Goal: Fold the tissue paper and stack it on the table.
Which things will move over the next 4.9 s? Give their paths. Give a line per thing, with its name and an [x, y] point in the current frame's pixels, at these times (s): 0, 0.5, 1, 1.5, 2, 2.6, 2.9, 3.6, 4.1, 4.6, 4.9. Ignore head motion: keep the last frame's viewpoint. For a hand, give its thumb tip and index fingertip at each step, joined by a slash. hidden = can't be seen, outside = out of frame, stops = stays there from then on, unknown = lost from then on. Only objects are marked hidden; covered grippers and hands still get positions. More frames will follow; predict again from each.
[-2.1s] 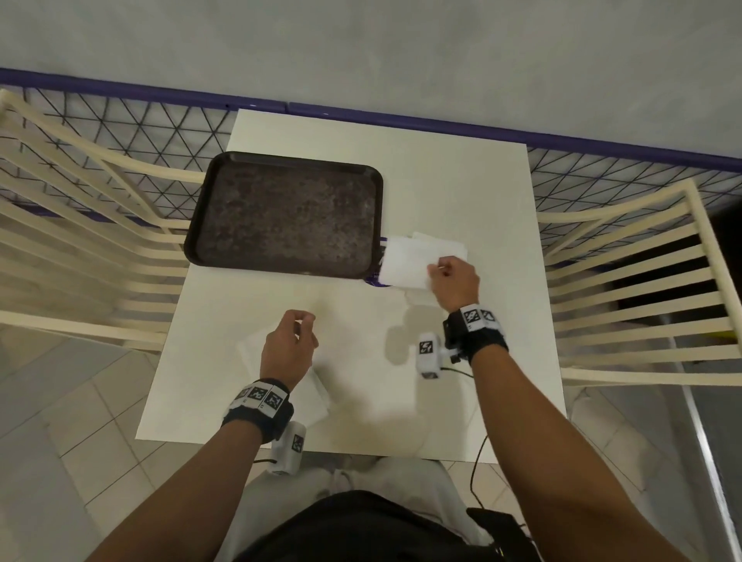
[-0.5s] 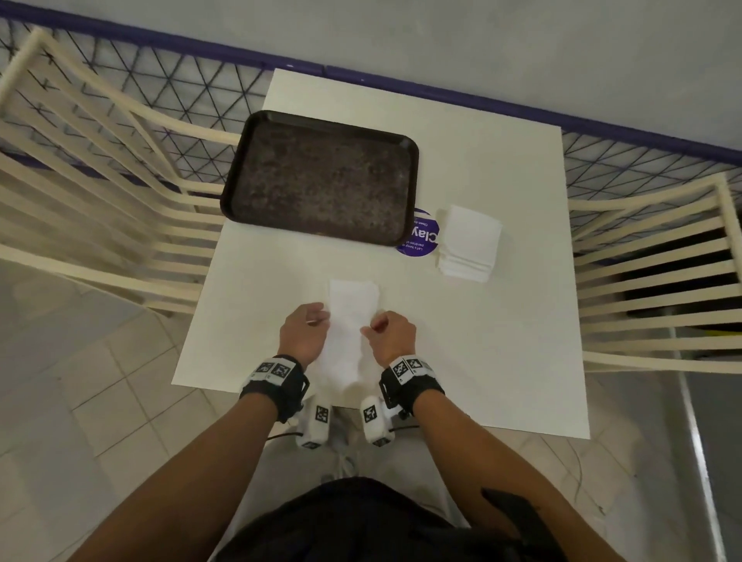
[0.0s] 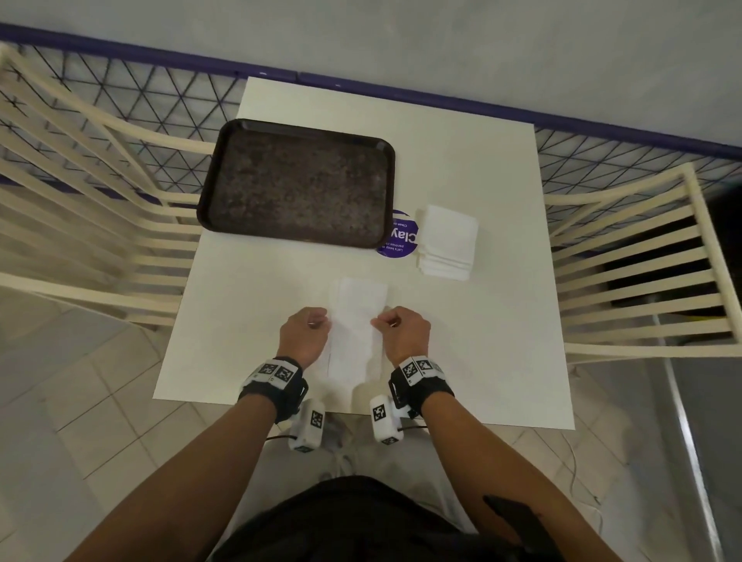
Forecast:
white tissue sheet: [355, 328] [359, 309] [355, 319] [354, 321] [361, 301] [449, 228] stops
white tissue sheet: hidden hidden hidden hidden hidden [362, 321] [362, 321] [359, 321] [363, 318] [358, 304] [359, 318]
left hand: [327, 322]/[326, 315] [342, 304]/[335, 311] [340, 299]/[341, 289] [345, 295]/[346, 295] [330, 276]/[339, 279] [336, 290]/[340, 293] [329, 301]/[332, 299] [340, 313]/[338, 310] [335, 313]/[339, 315] [346, 298]/[342, 304] [341, 295]/[331, 271]
right hand: [374, 322]/[379, 323] [376, 306]/[385, 299] [367, 304]/[366, 293] [354, 291]/[357, 291] [372, 282]/[376, 289] [466, 232]/[467, 232] [461, 234]/[475, 233] [372, 316]/[379, 318] [377, 305]/[382, 310] [368, 294]/[384, 286] [371, 304]/[373, 281]

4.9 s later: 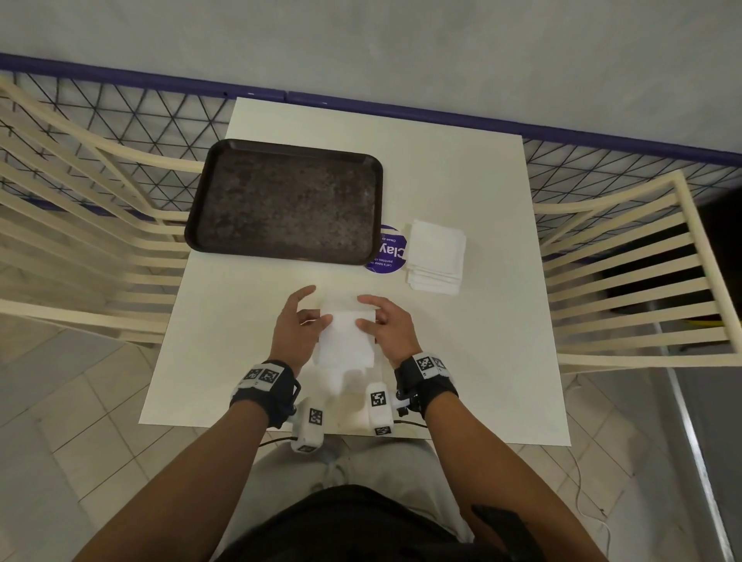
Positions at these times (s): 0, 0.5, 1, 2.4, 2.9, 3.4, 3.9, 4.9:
white tissue sheet: [345, 337] [341, 339] [342, 330] [435, 242] stops
left hand: [327, 315]/[317, 290] [327, 311]/[328, 312] [314, 302]/[319, 303] [327, 332]/[326, 336] [339, 338]/[337, 339] [327, 313]/[327, 307] [335, 314]/[333, 302] [321, 312]/[340, 307]
right hand: [358, 323]/[360, 299] [353, 314]/[356, 312] [360, 301]/[358, 305] [444, 260]/[449, 256] [367, 337]/[371, 338] [370, 323]/[378, 299] [366, 316]/[366, 303] [365, 305]/[367, 291]

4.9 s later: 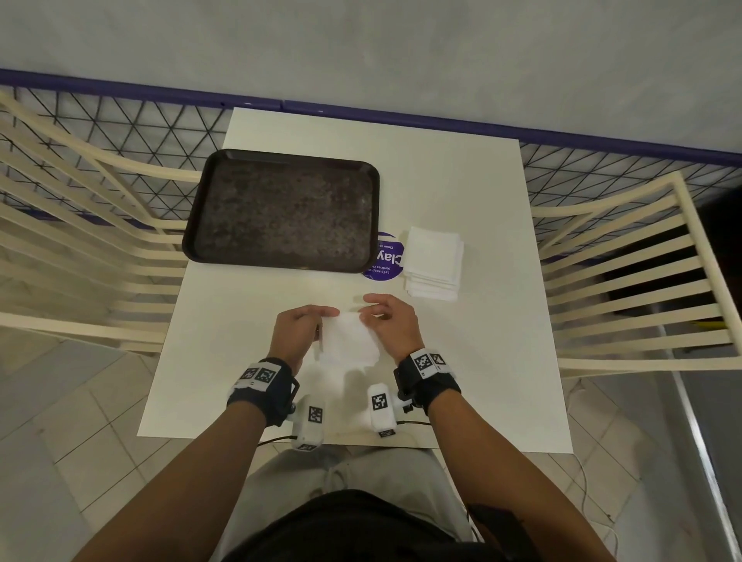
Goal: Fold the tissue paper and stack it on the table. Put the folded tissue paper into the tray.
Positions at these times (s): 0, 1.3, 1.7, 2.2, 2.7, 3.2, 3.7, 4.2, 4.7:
white tissue sheet: [347, 338] [346, 330] [392, 270] [431, 254] hidden hidden hidden hidden hidden
stack of folded white tissues: [432, 267] [432, 267] [432, 267] [432, 267] [426, 263] [425, 283] [422, 268] [393, 265] [303, 262]
left hand: [318, 321]/[337, 316] [320, 300]/[326, 298] [348, 298]/[352, 303] [349, 324]/[355, 326] [410, 253]/[395, 266] [421, 281]/[412, 279] [429, 263]/[394, 260] [362, 238]/[387, 259] [298, 255]/[309, 248]
right hand: [362, 314]/[364, 300] [358, 300]/[364, 305] [416, 262]/[416, 263] [445, 242]/[464, 252] [422, 260]/[441, 271] [425, 282]/[444, 271] [433, 262]/[464, 236] [376, 254]/[394, 222] [298, 244]/[324, 227]

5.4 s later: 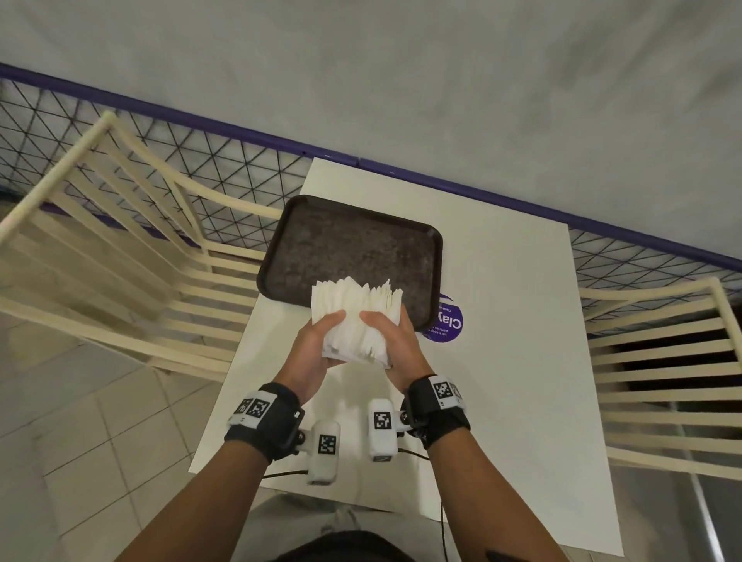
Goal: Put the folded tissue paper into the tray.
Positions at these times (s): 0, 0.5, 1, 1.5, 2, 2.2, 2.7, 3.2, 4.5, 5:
stack of folded white tissues: [355, 320] [363, 305] [382, 297] [398, 289] [403, 287] [411, 294] [408, 294] [411, 294] [403, 303] [407, 306]
stack of folded white tissues: hidden hidden [342, 295] [337, 298] [315, 269] [311, 273] [320, 267] [323, 270] [308, 271] [300, 270]
left hand: [345, 311]/[348, 305] [350, 308]/[351, 307] [364, 306]/[342, 289] [329, 297]/[327, 286] [304, 274]/[301, 274] [299, 265]/[285, 270] [329, 246]/[280, 246] [323, 240]/[310, 249] [281, 260]/[268, 250] [328, 275]/[300, 249]
right hand: [360, 315]/[373, 295] [356, 308]/[366, 295] [361, 293]/[357, 292] [371, 297]/[367, 291] [387, 302]/[382, 290] [397, 310]/[393, 298] [395, 315]/[393, 305] [396, 315]/[397, 306] [390, 321]/[392, 312] [394, 324]/[396, 318]

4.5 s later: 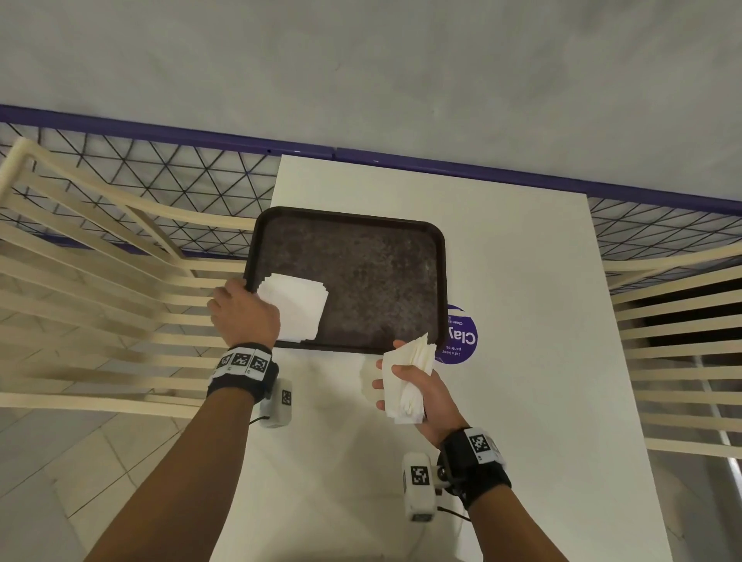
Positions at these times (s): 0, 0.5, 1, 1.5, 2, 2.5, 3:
stack of folded white tissues: [407, 380] [414, 384] [406, 381] [384, 348] [367, 367] [357, 372] [355, 353]
stack of folded white tissues: [292, 307] [283, 305] [281, 307] [277, 313] stops
left hand: [258, 301]/[240, 291] [316, 307]/[279, 280] [315, 300]/[280, 284] [406, 357]/[397, 339] [360, 346]/[368, 340] [338, 340]/[335, 329] [333, 321]/[327, 310]
right hand: [394, 370]/[395, 348] [399, 373]/[401, 353] [389, 371]/[393, 350] [362, 360]/[396, 301] [387, 347]/[385, 337] [385, 357]/[375, 341] [377, 344]/[379, 329]

